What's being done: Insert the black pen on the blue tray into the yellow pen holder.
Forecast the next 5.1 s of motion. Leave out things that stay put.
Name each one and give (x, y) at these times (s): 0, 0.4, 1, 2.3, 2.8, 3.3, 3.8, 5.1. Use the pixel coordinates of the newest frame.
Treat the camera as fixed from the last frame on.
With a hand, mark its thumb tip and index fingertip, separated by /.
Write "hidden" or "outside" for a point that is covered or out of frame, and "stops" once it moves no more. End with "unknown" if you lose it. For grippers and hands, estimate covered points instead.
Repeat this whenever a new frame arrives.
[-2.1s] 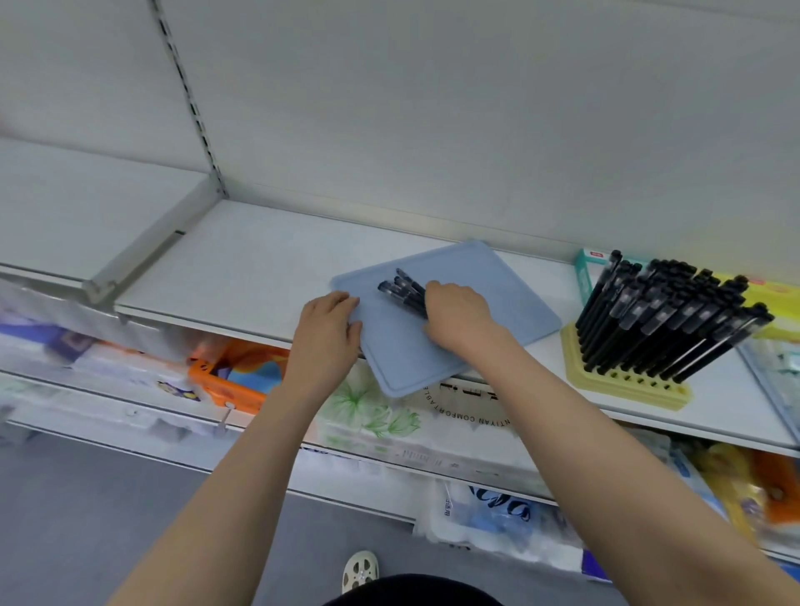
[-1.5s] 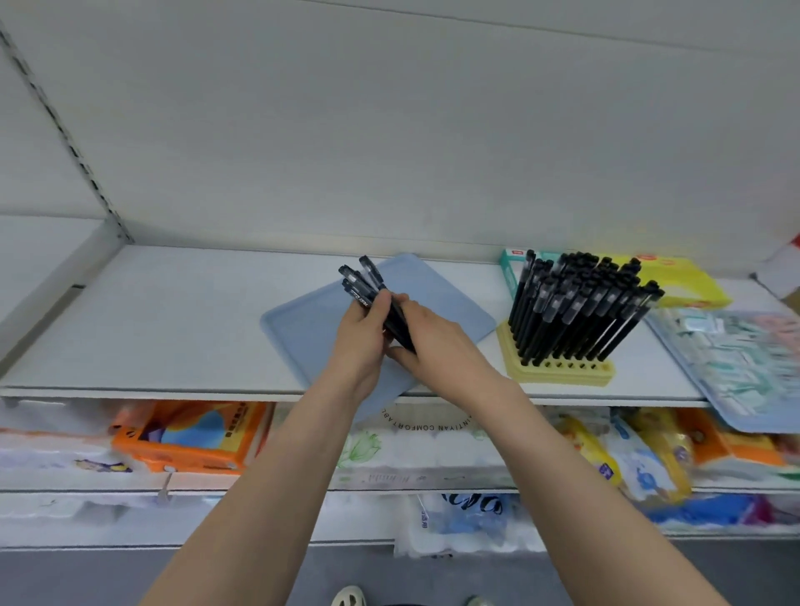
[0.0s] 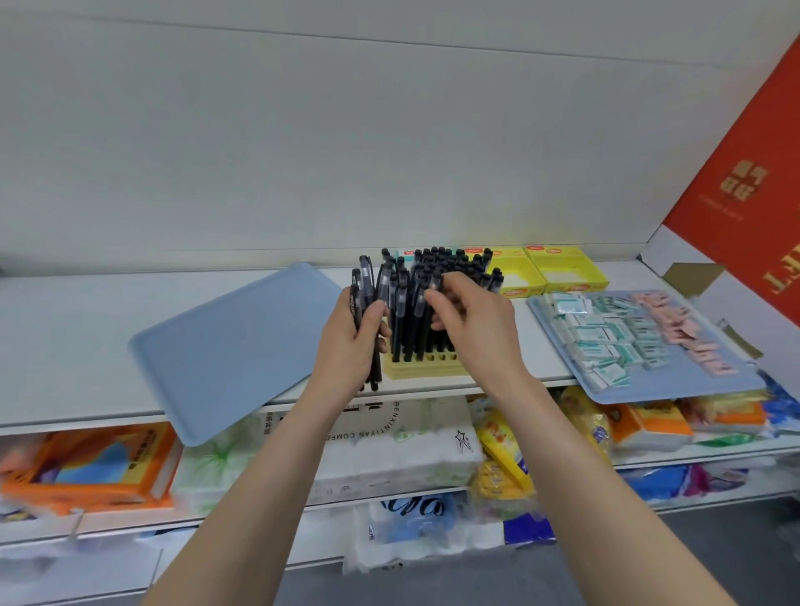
bunch of black pens: (368, 312) (385, 310) (369, 302) (379, 315) (411, 315) (406, 311) (396, 303) hidden
left hand: (379, 299)/(381, 307) (394, 301)/(398, 312) (376, 296)/(392, 302) (388, 308)/(390, 296) (420, 315)/(433, 326) (420, 302)/(413, 300) (402, 303)/(413, 308) (418, 300)/(427, 268)
right hand: (431, 289)/(441, 304) (426, 287)/(426, 282) (462, 289)/(458, 292) (479, 284)/(475, 290) (474, 279)/(474, 273) (503, 267)/(500, 272) (476, 292)/(479, 298) (500, 281)/(500, 285)

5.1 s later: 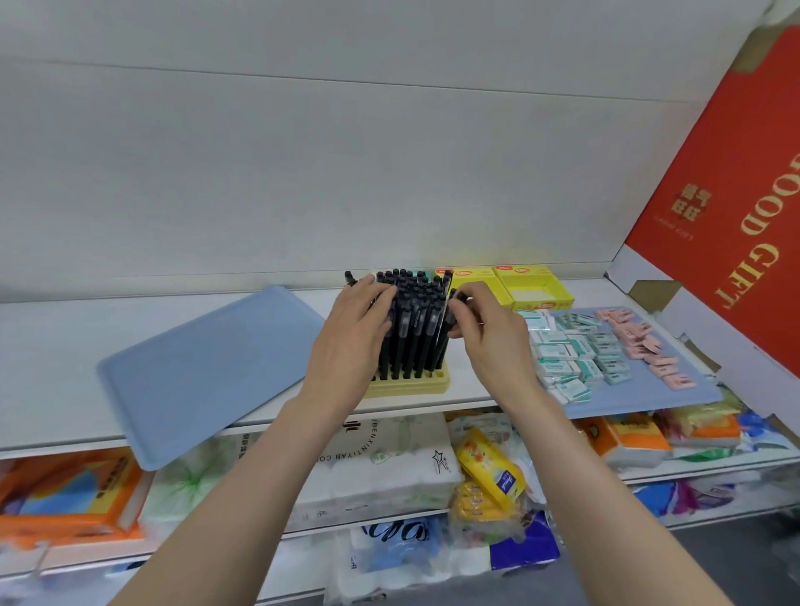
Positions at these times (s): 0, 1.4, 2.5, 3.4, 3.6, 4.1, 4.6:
yellow pen holder with black pens: (408, 337) (408, 337) (412, 335) (589, 236) (619, 238) (603, 256) (603, 263)
left hand: (379, 320)/(387, 289) (385, 319)/(390, 281) (405, 390)/(370, 334) (577, 284)/(541, 239) (614, 280)/(575, 240) (610, 297)/(577, 264) (587, 296)/(573, 262)
right hand: (454, 300)/(456, 304) (440, 308)/(452, 304) (426, 340)/(438, 296) (613, 236)/(619, 208) (643, 233)/(650, 207) (625, 260)/(629, 227) (615, 271)/(619, 243)

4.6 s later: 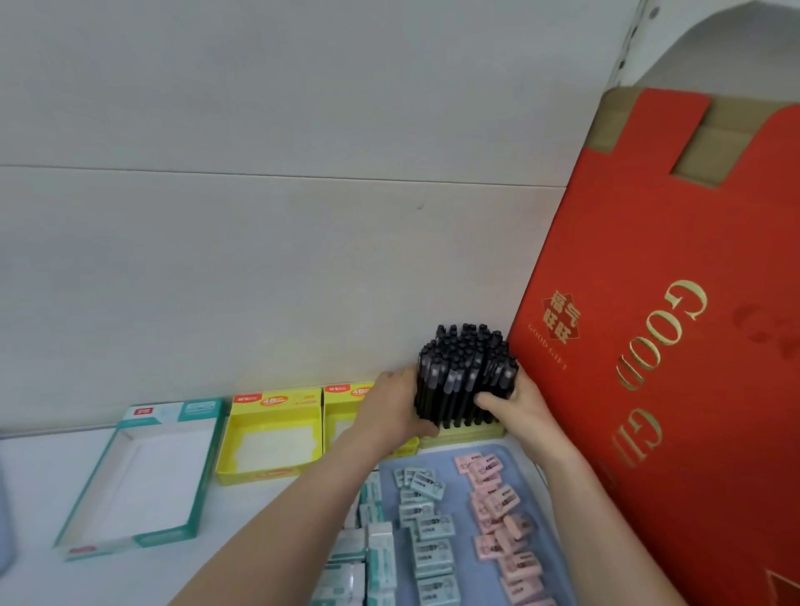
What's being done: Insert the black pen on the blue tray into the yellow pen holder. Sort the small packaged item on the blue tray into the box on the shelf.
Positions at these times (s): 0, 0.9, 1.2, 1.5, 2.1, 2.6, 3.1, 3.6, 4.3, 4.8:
white and teal packaged eraser: hidden (333, 503) (319, 518) (221, 483) (38, 450) (54, 440) (145, 443) (149, 440) (140, 442) (140, 442)
white and teal packaged eraser: hidden (366, 494) (347, 505) (318, 497) (161, 431) (141, 443) (187, 440) (195, 435) stops
white and teal packaged eraser: hidden hidden hidden hidden hidden hidden hidden hidden (330, 485) (351, 424)
white and teal packaged eraser: hidden hidden hidden hidden hidden hidden hidden hidden (324, 518) (323, 495)
left hand: (440, 436)/(429, 381) (320, 505)/(321, 472) (318, 523)/(318, 500) (208, 491)/(208, 484) (8, 459)/(24, 453) (27, 443)/(41, 438) (124, 453)/(139, 419) (123, 447)/(137, 430) (287, 482)/(301, 462) (315, 524)/(324, 492)
right hand: (475, 401)/(483, 359) (428, 447)/(414, 428) (328, 484)/(329, 478) (320, 511)/(318, 490) (156, 444)/(160, 421) (154, 440)/(145, 440) (199, 427)/(188, 423) (195, 437)/(195, 433) (328, 499)/(329, 480) (345, 433)/(333, 401)

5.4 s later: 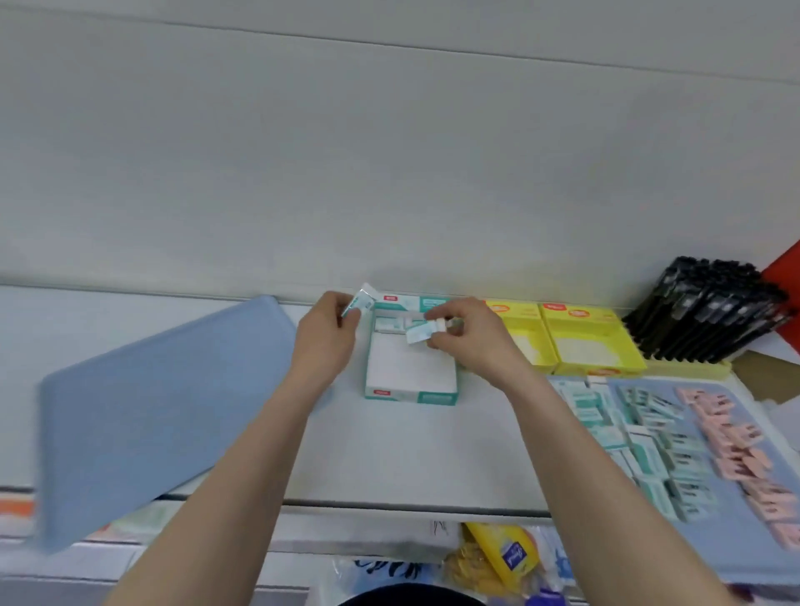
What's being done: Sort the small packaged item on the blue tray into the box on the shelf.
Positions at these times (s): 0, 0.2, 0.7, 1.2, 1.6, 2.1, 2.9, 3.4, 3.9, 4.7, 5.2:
white and teal packaged eraser: (425, 330) (394, 340) stops
white and teal packaged eraser: (360, 301) (353, 314) (379, 319) (429, 339) (425, 339) stops
white and teal packaged eraser: hidden hidden hidden hidden hidden hidden hidden (584, 390) (537, 315) (383, 351) (387, 353)
white and teal packaged eraser: hidden hidden hidden hidden hidden hidden hidden (591, 417) (472, 333) (364, 333) (446, 326)
left hand: (352, 309)/(353, 305) (343, 319)/(348, 316) (366, 320)/(375, 311) (394, 336)/(402, 321) (392, 335)/(400, 321) (391, 333)/(401, 316) (422, 339)/(429, 321) (600, 447)/(585, 418) (458, 332)/(471, 324) (342, 329)/(352, 322) (394, 354)/(400, 331)
right hand: (434, 338)/(426, 317) (406, 340)/(402, 325) (405, 314)/(394, 296) (434, 339)/(429, 325) (440, 325)/(430, 324) (427, 342)/(418, 321) (540, 349)/(522, 330) (587, 395)/(585, 385) (544, 308)/(547, 292) (390, 351)/(390, 334) (454, 334)/(445, 316)

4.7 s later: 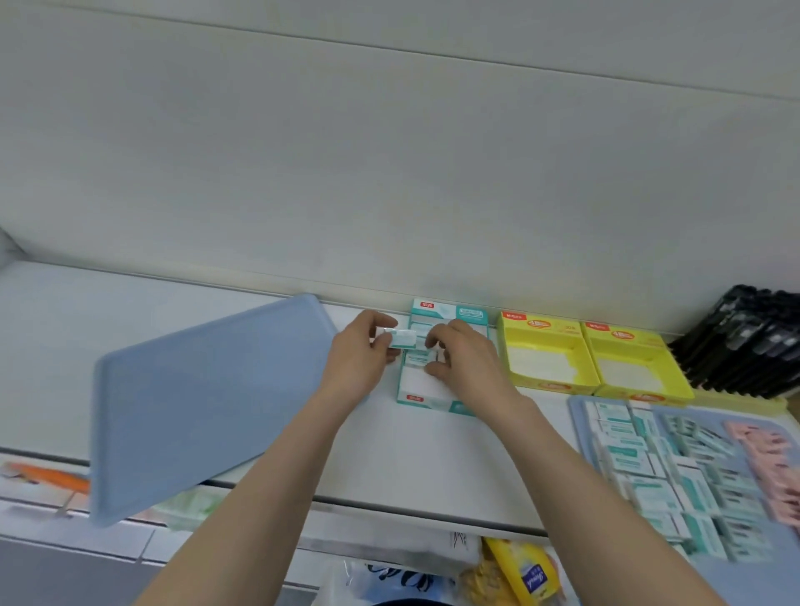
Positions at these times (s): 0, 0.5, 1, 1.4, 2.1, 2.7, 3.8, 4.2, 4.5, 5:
white and teal packaged eraser: (405, 339) (488, 338) (447, 370) (454, 368) stops
white and teal packaged eraser: hidden hidden hidden hidden hidden hidden (714, 458) (702, 408) (518, 361) (424, 372)
white and teal packaged eraser: hidden hidden hidden hidden hidden hidden (652, 457) (617, 401) (429, 334) (398, 350)
left hand: (383, 333)/(394, 327) (432, 362)/(439, 339) (426, 355)/(434, 336) (424, 355)/(434, 334) (423, 353)/(436, 336) (567, 435)/(574, 406) (666, 477)/(651, 432) (602, 409)/(619, 395) (417, 336)/(422, 328) (385, 347)/(394, 342)
right hand: (428, 358)/(429, 342) (496, 347)/(488, 328) (461, 363)/(449, 348) (454, 368)/(450, 359) (465, 367)/(458, 358) (683, 430)/(660, 401) (702, 463)/(688, 426) (691, 414)/(690, 388) (531, 360)/(524, 344) (422, 377)/(412, 361)

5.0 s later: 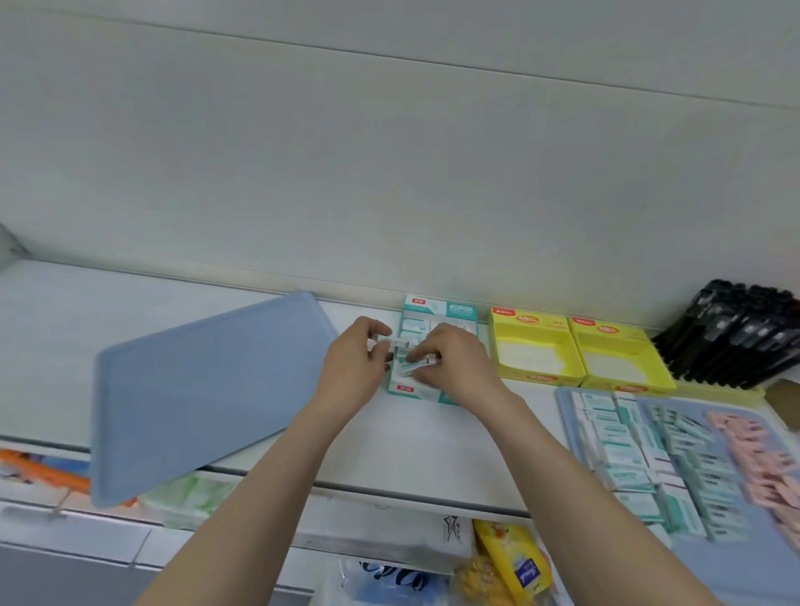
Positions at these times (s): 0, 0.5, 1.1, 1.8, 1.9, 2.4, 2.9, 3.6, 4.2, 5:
white and teal packaged eraser: (391, 342) (416, 330) (448, 372) (448, 374) (448, 374) (448, 374) (448, 374) hidden hidden hidden
white and teal packaged eraser: hidden hidden hidden hidden (653, 449) (680, 420) (657, 378) (557, 330) (413, 377) hidden
white and teal packaged eraser: hidden hidden hidden hidden hidden (625, 445) (619, 453) (485, 346) (398, 336) (432, 346)
left hand: (379, 340)/(387, 334) (405, 335)/(411, 330) (418, 360)/(420, 335) (540, 400)/(550, 388) (578, 425)/(586, 409) (637, 481)/(620, 419) (626, 462)/(630, 442) (487, 351)/(491, 330) (400, 336)/(404, 324) (439, 354)/(442, 328)
right hand: (415, 369)/(405, 354) (423, 347)/(430, 326) (450, 377)/(452, 356) (622, 452)/(614, 427) (622, 460)/(619, 438) (682, 414)/(681, 386) (656, 379)/(663, 365) (564, 339)/(562, 320) (415, 376)/(405, 374) (446, 342)/(450, 311)

